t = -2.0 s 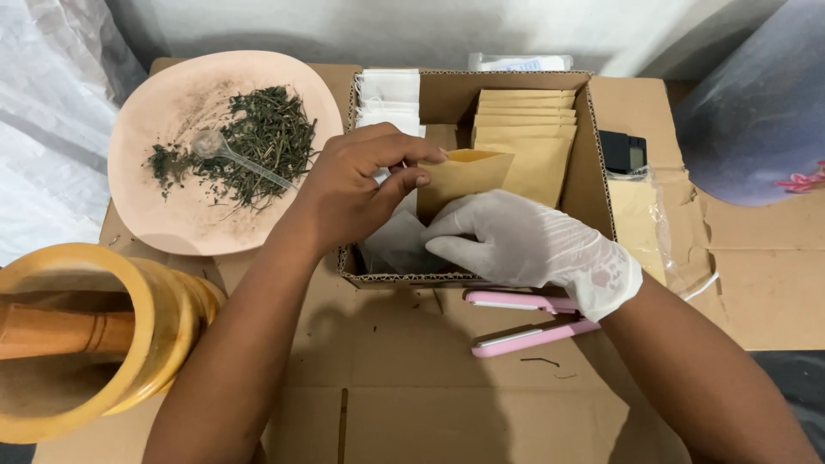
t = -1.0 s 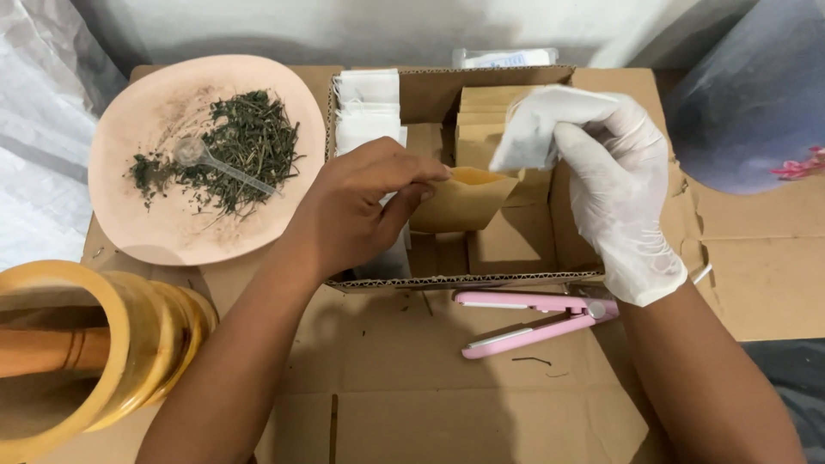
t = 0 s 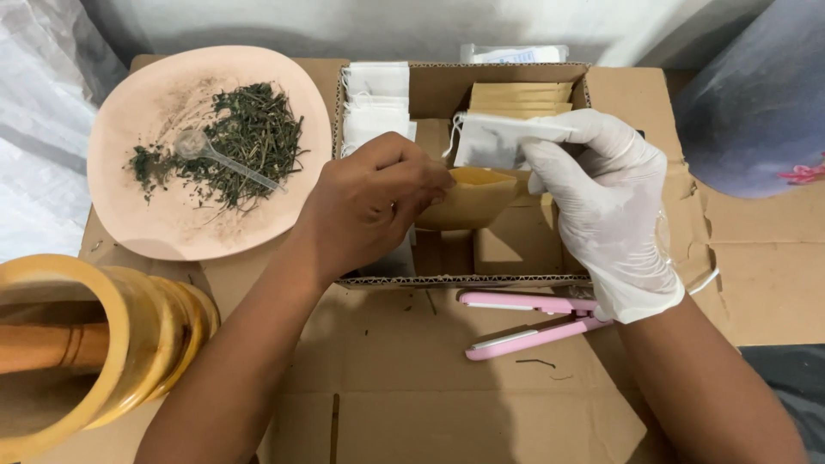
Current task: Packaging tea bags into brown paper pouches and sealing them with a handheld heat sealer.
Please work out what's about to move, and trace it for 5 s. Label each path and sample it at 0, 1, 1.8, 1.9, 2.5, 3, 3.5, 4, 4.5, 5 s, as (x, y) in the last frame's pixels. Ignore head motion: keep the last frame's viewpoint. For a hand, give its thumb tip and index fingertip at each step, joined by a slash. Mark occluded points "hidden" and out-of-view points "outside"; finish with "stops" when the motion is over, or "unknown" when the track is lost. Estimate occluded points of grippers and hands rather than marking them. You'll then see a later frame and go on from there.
white tea bag with string: (495, 142) (483, 155) (524, 115) (524, 114) (516, 119) (501, 136) (491, 139) (491, 141) (478, 152) (477, 161)
left hand: (422, 184)/(447, 187) (439, 191)/(424, 200) (438, 193)/(415, 191) (439, 193)/(415, 188) (432, 182)/(453, 175) (428, 180)/(447, 185) (428, 180)/(448, 184) (430, 177)/(449, 185) (435, 193)/(412, 162) (440, 195)/(408, 155)
right hand: (530, 142)/(532, 131) (512, 153)/(510, 147) (550, 128)/(552, 135) (549, 127)/(528, 129) (540, 130)/(546, 129) (529, 136)/(527, 127) (509, 156)/(525, 154) (505, 162)/(525, 156) (488, 172)/(494, 162) (504, 168)/(529, 108)

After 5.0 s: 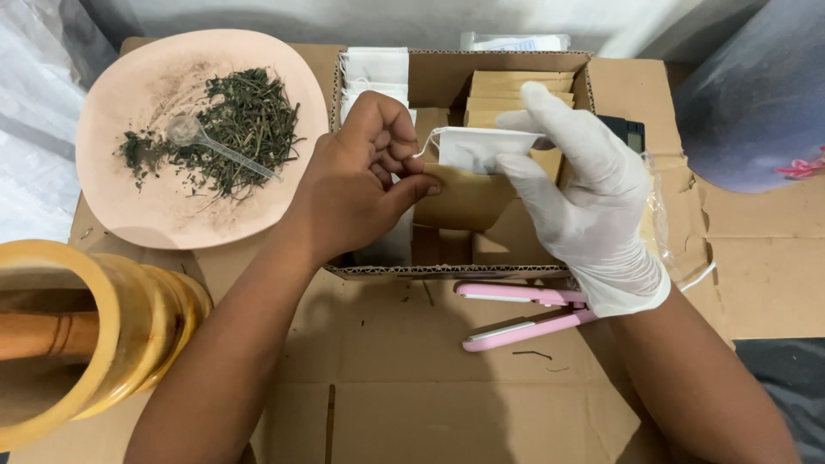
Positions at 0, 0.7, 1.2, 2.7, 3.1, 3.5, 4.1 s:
white tea bag with string: (480, 150) (475, 156) (485, 150) (486, 154) (471, 162) (474, 156) (469, 182)
left hand: (440, 184)/(409, 143) (443, 187)/(422, 179) (440, 188)/(424, 182) (441, 189)/(425, 184) (441, 183)/(421, 186) (440, 182)/(422, 180) (434, 187)/(435, 184)
right hand: (507, 157)/(534, 95) (501, 160)/(507, 118) (515, 154)/(542, 87) (528, 143)/(518, 159) (509, 156)/(493, 166) (511, 148)/(484, 161) (458, 213)/(465, 185)

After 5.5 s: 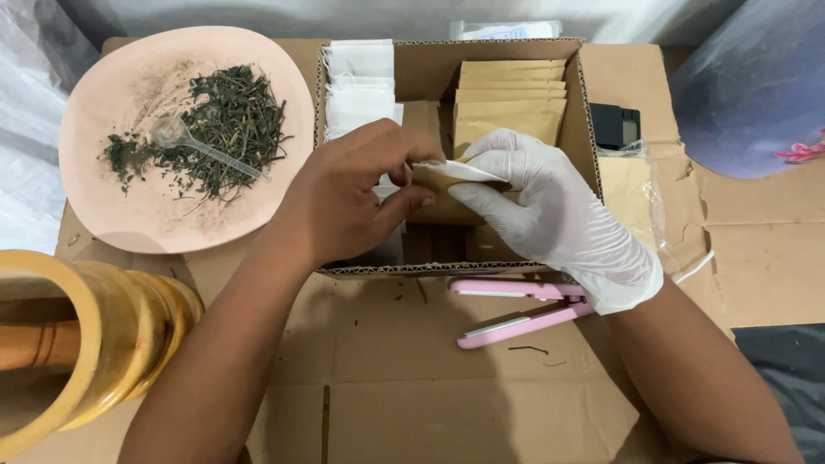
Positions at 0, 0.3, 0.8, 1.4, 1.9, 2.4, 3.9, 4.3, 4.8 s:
white tea bag with string: (458, 171) (456, 162) (451, 172) (456, 154) (454, 155) (448, 165) hidden hidden hidden
left hand: (427, 191)/(436, 169) (424, 183)/(433, 161) (427, 195)/(414, 146) (422, 184)/(431, 150) (421, 175)/(431, 147) (426, 176)/(433, 171) (434, 195)/(424, 155) (427, 175)/(408, 154) (430, 176)/(422, 167)
right hand: (448, 191)/(432, 168) (447, 194)/(445, 159) (458, 181)/(449, 182) (467, 168)/(475, 139) (467, 180)/(465, 120) (467, 172)/(463, 144) (457, 190)/(455, 181) (451, 184)/(445, 168) (458, 179)/(452, 173)

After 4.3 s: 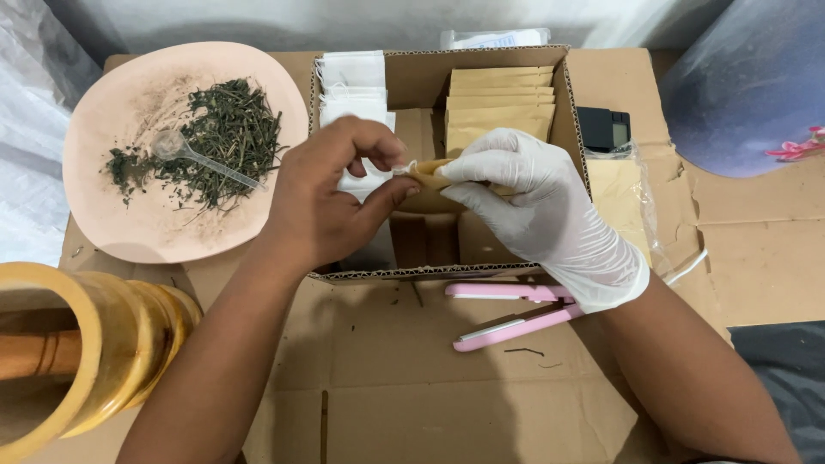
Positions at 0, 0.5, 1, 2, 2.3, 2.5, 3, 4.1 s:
left hand: (416, 180)/(397, 160) (420, 180)/(411, 173) (421, 187)/(424, 180) (420, 209)/(409, 187) (430, 221)/(415, 210) (419, 210)/(432, 173) (422, 217)/(428, 198) (428, 202)/(427, 166)
right hand: (441, 188)/(434, 173) (448, 183)/(441, 177) (442, 190)/(441, 176) (437, 190)/(443, 177) (442, 196)/(444, 197) (441, 194)/(449, 187) (438, 199)/(445, 194) (451, 181)/(444, 166)

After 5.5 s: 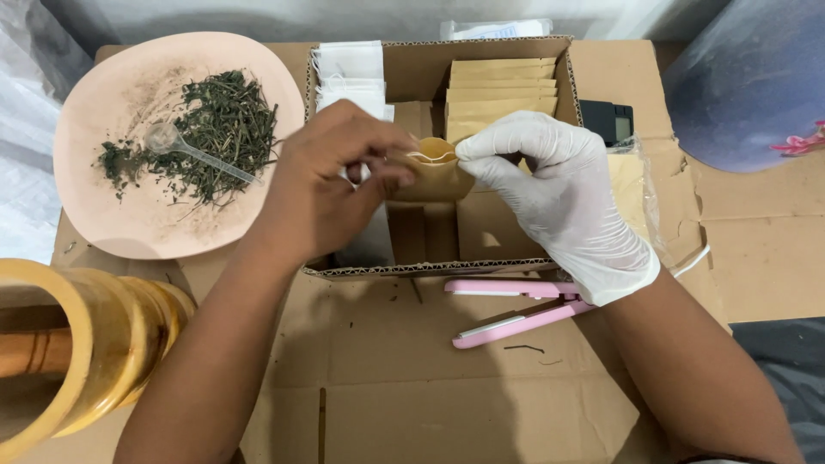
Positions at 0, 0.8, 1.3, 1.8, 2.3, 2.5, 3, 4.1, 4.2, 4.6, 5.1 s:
brown paper pouch: (432, 174) (435, 191) (438, 189) (438, 185) (438, 193) (438, 196) (435, 200) (434, 204) (436, 202) (436, 189) (431, 179)
left hand: (393, 174)/(413, 152) (422, 200)/(427, 174) (419, 183)/(404, 190) (423, 192)/(439, 157) (406, 181)/(422, 179) (417, 187)/(400, 194) (422, 206)/(417, 188) (427, 189)/(423, 192) (426, 184)/(421, 189) (417, 166)/(423, 164) (406, 160)/(392, 157)
right hand: (461, 161)/(464, 151) (459, 167)/(452, 161) (458, 169)/(451, 155) (462, 163)/(463, 151) (459, 170)/(454, 159) (460, 168)/(454, 159) (464, 165)/(461, 156) (454, 177)/(450, 161) (454, 177)/(450, 161) (462, 163)/(466, 159) (467, 154)/(469, 150)

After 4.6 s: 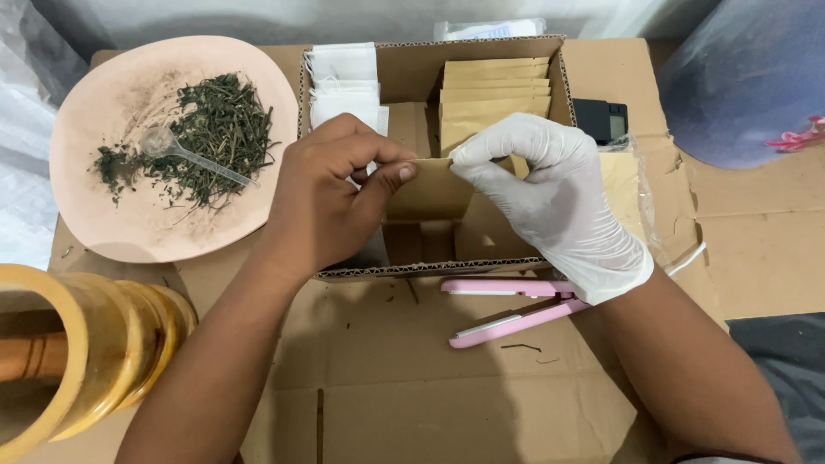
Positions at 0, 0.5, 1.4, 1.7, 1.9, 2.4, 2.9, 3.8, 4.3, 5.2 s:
left hand: (410, 167)/(416, 164) (399, 161)/(385, 158) (408, 178)/(404, 169) (407, 178)/(401, 167) (409, 178)/(405, 162) (407, 171)/(411, 151) (421, 170)/(426, 156) (420, 172)/(423, 165) (420, 175)/(424, 174) (421, 176)/(423, 173)
right hand: (454, 163)/(458, 159) (460, 155)/(461, 151) (446, 171)/(456, 151) (448, 167)/(458, 152) (449, 164)/(458, 152) (449, 163)/(458, 154) (447, 169)/(451, 164) (440, 167)/(437, 163) (442, 172)/(444, 155) (438, 169)/(443, 167)

